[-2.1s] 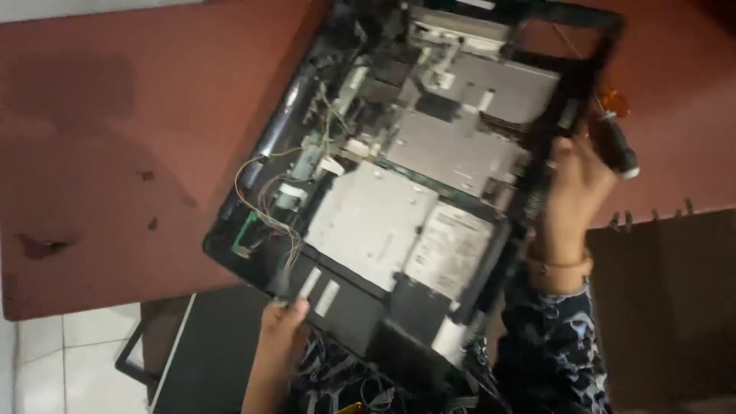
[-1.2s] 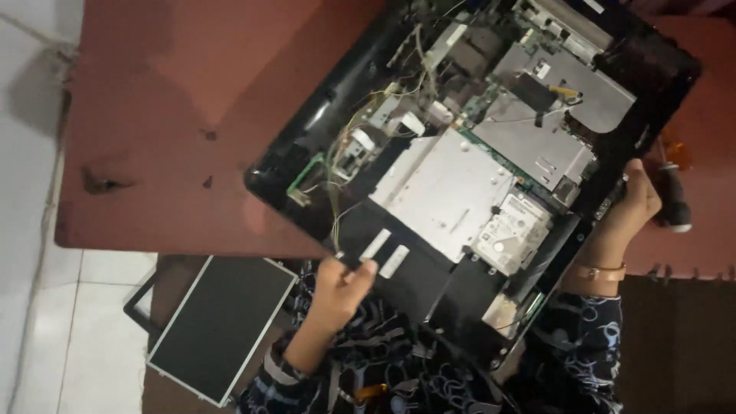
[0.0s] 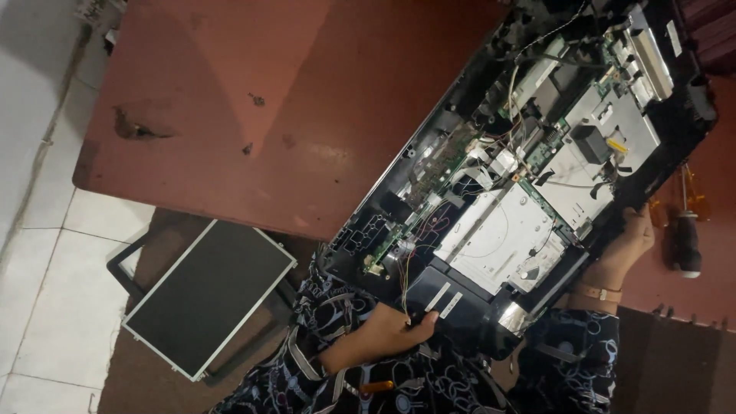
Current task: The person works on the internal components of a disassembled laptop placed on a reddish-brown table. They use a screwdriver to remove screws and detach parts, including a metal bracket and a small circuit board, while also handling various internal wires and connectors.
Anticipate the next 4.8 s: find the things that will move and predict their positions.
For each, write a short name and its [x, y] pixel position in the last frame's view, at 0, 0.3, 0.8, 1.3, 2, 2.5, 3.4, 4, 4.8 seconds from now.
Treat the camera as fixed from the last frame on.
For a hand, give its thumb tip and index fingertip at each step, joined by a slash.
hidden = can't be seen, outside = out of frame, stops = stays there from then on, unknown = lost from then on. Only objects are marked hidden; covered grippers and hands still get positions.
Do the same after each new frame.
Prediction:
open black laptop chassis: [517, 184] [517, 184] [508, 183] [497, 169] [505, 163] [527, 162] [508, 150] [511, 152] [525, 165]
left hand: [435, 328]/[396, 334] [433, 326]/[391, 330] [420, 321]/[380, 323] [405, 297]/[394, 306] [395, 285]/[393, 263] [432, 360]/[426, 323] [529, 277]/[540, 274] [531, 274]/[545, 273] [514, 276]/[559, 243]
right hand: [631, 215]/[625, 211] [627, 216]/[623, 209] [614, 213]/[619, 196] [598, 198]/[609, 178] [622, 194]/[624, 220] [614, 272]/[602, 258] [490, 292]/[490, 264] [496, 296]/[498, 265] [529, 301]/[531, 266]

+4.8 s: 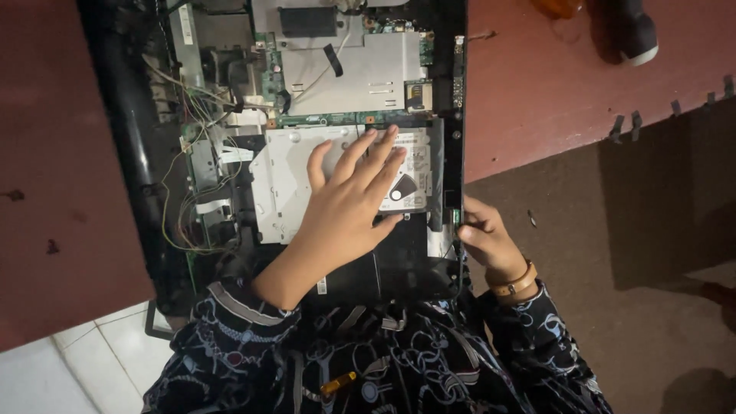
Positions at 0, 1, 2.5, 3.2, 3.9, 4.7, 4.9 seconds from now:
open black laptop chassis: [293, 115] [281, 115] [330, 122] [440, 142] [474, 138] [467, 139] [462, 137]
long orange-handled screwdriver: [554, 6] [554, 6] [554, 6] [554, 6] outside [723, 127] [730, 161]
left hand: [395, 216]/[403, 154] [352, 166]/[371, 141] [175, 147]/[164, 148] [342, 250]/[276, 227] [301, 234]/[249, 214] [273, 197]/[263, 156] [267, 205]/[227, 172]
right hand: [453, 227]/[439, 184] [458, 230]/[431, 221] [427, 294]/[473, 295] [609, 162]/[610, 130] [623, 84]/[619, 76] [722, 159]/[695, 143] [715, 227]/[651, 184]

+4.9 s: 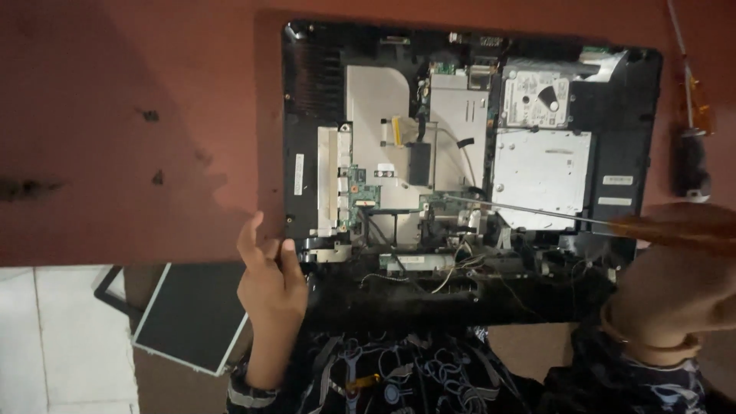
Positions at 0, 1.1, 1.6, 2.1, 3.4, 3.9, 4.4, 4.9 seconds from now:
long orange-handled screwdriver: [615, 227] [580, 251] [628, 173] [595, 150] [576, 157] [562, 158] stops
thin multicolored wire bundle: [506, 276] [506, 276] [506, 276] [506, 276] [506, 276] [506, 276] [586, 261] [465, 259]
gray display cable with yellow connector: [469, 178] [469, 178] [469, 178] [469, 178] [469, 178] [469, 178] [455, 257] [382, 206]
short black cable: [379, 233] [379, 233] hidden hidden hidden hidden [415, 223] [348, 206]
left hand: [285, 245]/[256, 221] [345, 248]/[379, 233] [353, 240]/[371, 241] [353, 251]/[374, 254] [373, 240]/[384, 247] [374, 300]/[405, 285] [411, 223]/[412, 221] [311, 163]/[314, 159]
right hand: [704, 274]/[649, 222] [712, 250]/[682, 258] [686, 187]/[681, 163] [645, 172]/[639, 178] [606, 183]/[613, 167] [593, 194]/[590, 171] [501, 269]/[497, 258] [444, 275]/[460, 247]

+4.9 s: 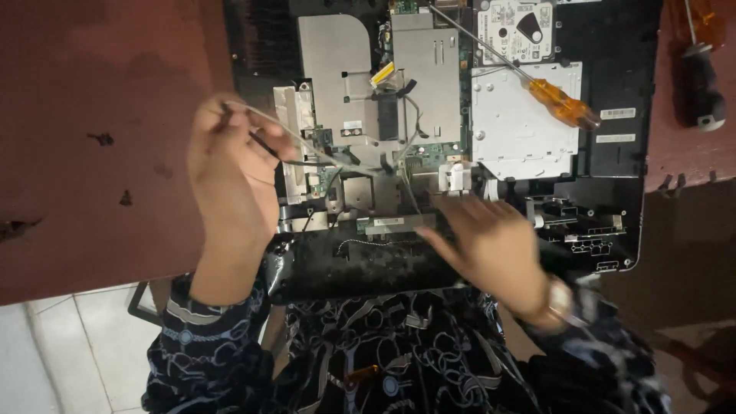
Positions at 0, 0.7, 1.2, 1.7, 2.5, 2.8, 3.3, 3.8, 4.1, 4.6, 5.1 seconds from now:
thin multicolored wire bundle: [443, 213] [427, 207] [500, 216] [467, 229] [519, 225] [453, 219] [444, 209] [486, 212] [473, 220] [490, 182] [494, 183]
gray display cable with yellow connector: [339, 161] [250, 16] [335, 108] [281, 60] [293, 86] [305, 95] [300, 94] [318, 118] [349, 192] [404, 174] [404, 174]
short black cable: [293, 161] [288, 144] [288, 152] [281, 160] [280, 157] [287, 173] [287, 177] [288, 162] [326, 197] hidden hidden
left hand: [246, 117]/[247, 111] [238, 128]/[212, 126] [240, 113]/[208, 84] [192, 103]/[196, 82] [215, 109]/[197, 87] [229, 115]/[215, 96] [221, 118]/[213, 101] [233, 117]/[199, 91] [249, 180]/[256, 99] [381, 242]/[373, 215] [406, 228]/[405, 219]
right hand: [418, 231]/[434, 199] [460, 227]/[449, 184] [577, 226]/[607, 203] [478, 215]/[502, 199] [607, 187]/[608, 199] [492, 203]/[475, 188] [374, 128]/[365, 140] [517, 81]/[522, 54] [500, 204]/[499, 186] [435, 234]/[431, 235] [440, 243]/[442, 246]

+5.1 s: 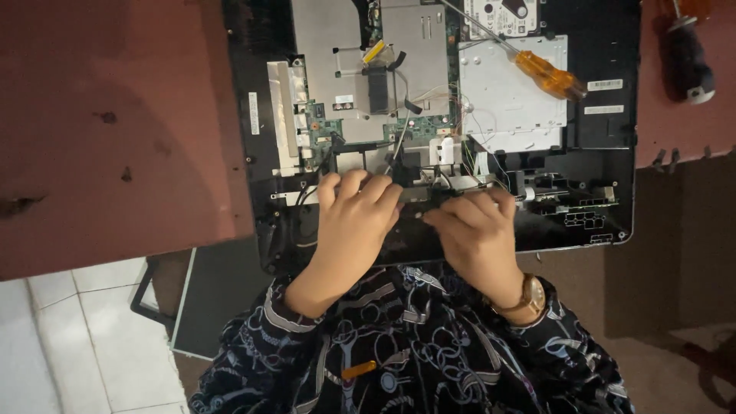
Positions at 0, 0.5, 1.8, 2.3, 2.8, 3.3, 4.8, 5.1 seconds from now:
thin multicolored wire bundle: [483, 155] [514, 152] [178, 170] [169, 158] [240, 220] [217, 310] stops
left hand: [397, 202]/[395, 191] [534, 252]/[555, 193] [71, 224]/[99, 217] [170, 178]/[161, 169] [216, 246]/[212, 243] [99, 294]/[68, 307] [351, 149]/[346, 152] [352, 167]/[351, 137]
right hand: [430, 214]/[432, 217] [576, 330]/[583, 308] [386, 261]/[374, 203] [406, 226]/[380, 175] [412, 184]/[397, 148] [453, 187]/[442, 162] [403, 204]/[395, 195] [404, 205]/[395, 193]

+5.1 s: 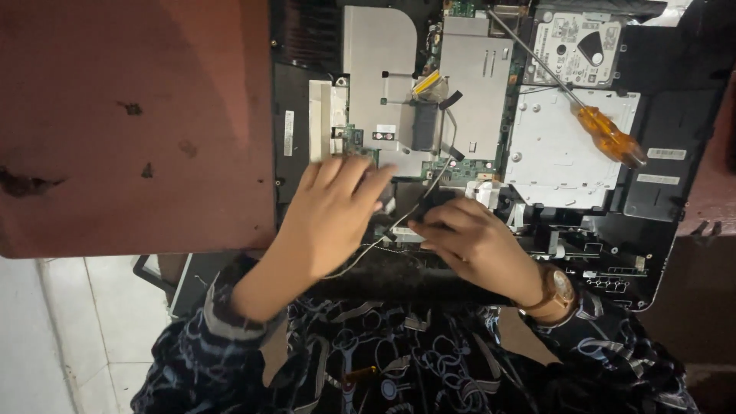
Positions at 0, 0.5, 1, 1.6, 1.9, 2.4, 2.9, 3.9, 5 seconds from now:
long orange-handled screwdriver: [581, 110] [581, 110] [581, 110] [581, 110] [581, 110] [595, 122] [596, 121] [596, 138] [602, 135]
gray display cable with yellow connector: [435, 184] [427, 193] [428, 165] [426, 180] [424, 174] [422, 134] [409, 148] [440, 183] [423, 172]
left hand: [380, 205]/[384, 177] [339, 261]/[339, 262] [306, 200]/[308, 178] [374, 245]/[374, 224] [389, 242]/[378, 226] [343, 177]/[375, 159] [358, 203]/[361, 198] [404, 252]/[408, 242] [405, 102]/[452, 99]
right hand: [423, 244]/[417, 231] [415, 249]/[409, 224] [459, 235]/[453, 206] [713, 223]/[706, 205] [636, 193]/[669, 160] [638, 186]/[653, 167] [630, 188]/[654, 162] [532, 186]/[536, 139] [587, 186]/[577, 157]

